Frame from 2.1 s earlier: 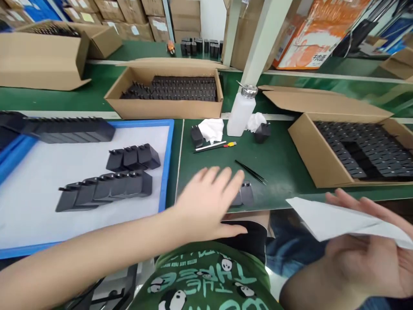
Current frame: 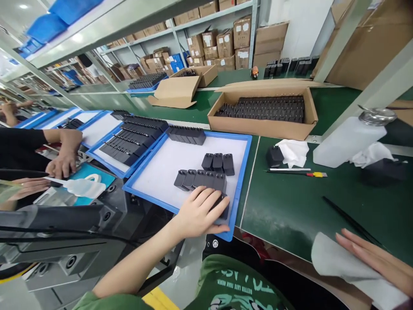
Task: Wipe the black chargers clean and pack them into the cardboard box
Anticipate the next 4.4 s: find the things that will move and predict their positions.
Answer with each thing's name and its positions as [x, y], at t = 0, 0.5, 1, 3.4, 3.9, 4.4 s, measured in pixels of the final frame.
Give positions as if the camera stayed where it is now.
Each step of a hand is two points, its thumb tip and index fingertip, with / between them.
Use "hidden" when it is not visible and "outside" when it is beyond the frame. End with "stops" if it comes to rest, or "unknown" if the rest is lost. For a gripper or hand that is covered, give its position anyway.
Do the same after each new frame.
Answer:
white cleaning cloth: hidden [287, 206] [219, 166] [275, 186] stops
bunch of three black chargers: [216, 205] [210, 201] [207, 204] stops
black charger: [207, 161] [207, 161] hidden hidden [315, 248] [312, 248]
left hand: [227, 231]/[230, 201] [235, 230]/[226, 211] [210, 159]/[222, 151] unknown

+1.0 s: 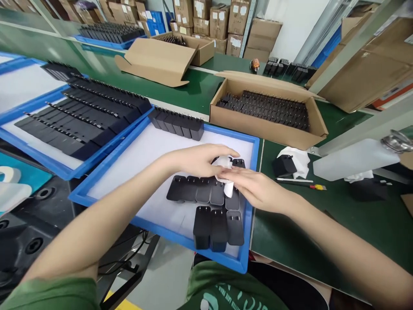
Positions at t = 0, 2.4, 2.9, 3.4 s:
white cleaning cloth: [225, 172] [285, 200] stops
black charger: hidden hidden outside [365, 296]
right hand: [234, 183]/[217, 178] [371, 232]/[364, 222] unknown

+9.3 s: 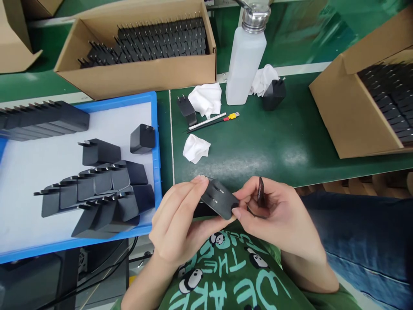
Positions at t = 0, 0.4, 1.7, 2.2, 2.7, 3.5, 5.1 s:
black charger: [219, 198] [215, 201] [79, 158] stops
black tweezers: [260, 191] [253, 189] hidden [261, 148] [261, 148] [261, 148] hidden
row of six black chargers: [42, 121] [42, 121] [27, 123] [33, 122] [45, 126] [39, 116] [235, 179]
left hand: [230, 205]/[210, 183] [232, 215]/[210, 186] [67, 136]/[44, 100] [53, 123]/[34, 95] [39, 128]/[30, 110] [118, 181]/[66, 119] [217, 193]/[212, 169]
right hand: [239, 213]/[240, 210] [225, 220]/[241, 209] unknown

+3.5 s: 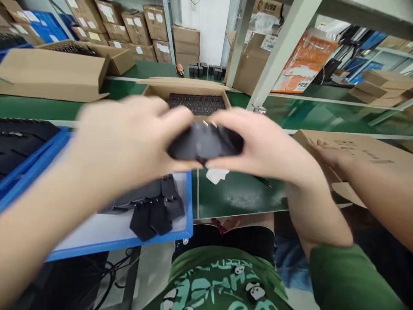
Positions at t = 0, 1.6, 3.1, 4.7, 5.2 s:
black tweezers: [261, 181] hidden [284, 215] [287, 205] [284, 201]
row of six black chargers: [200, 143] [249, 201] stops
left hand: [214, 174]/[198, 145] [238, 205]/[235, 186] [236, 205]/[234, 187] [233, 209]/[236, 196] [229, 207]/[233, 194]

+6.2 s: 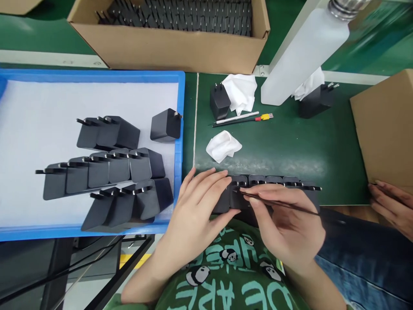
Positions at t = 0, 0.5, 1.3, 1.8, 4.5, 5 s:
black tweezers: [284, 204] [285, 204] [285, 204] [286, 204] [306, 169] [306, 169]
left hand: [234, 207]/[232, 181] [234, 206]/[232, 181] [232, 205]/[232, 182] [233, 207]/[232, 181] [221, 202]/[227, 174] [209, 204]/[206, 174]
right hand: [252, 204]/[258, 197] [252, 202]/[259, 196] [252, 203]/[258, 197] [254, 203]/[262, 197] [337, 169]/[334, 146] [226, 143]/[235, 142]

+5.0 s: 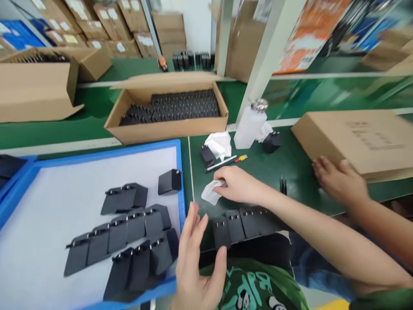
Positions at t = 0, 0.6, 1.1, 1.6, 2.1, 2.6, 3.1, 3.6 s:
white cleaning cloth: [212, 191] [283, 100] [221, 145] [224, 145] [222, 146] [222, 146] [220, 147] [222, 143]
right hand: [218, 186]/[224, 185] [280, 102]/[275, 100] [221, 152]/[222, 149] [217, 148]/[219, 142] [216, 150]/[218, 145] [216, 152]/[218, 147] [215, 152]/[217, 147] [214, 140]/[217, 136]

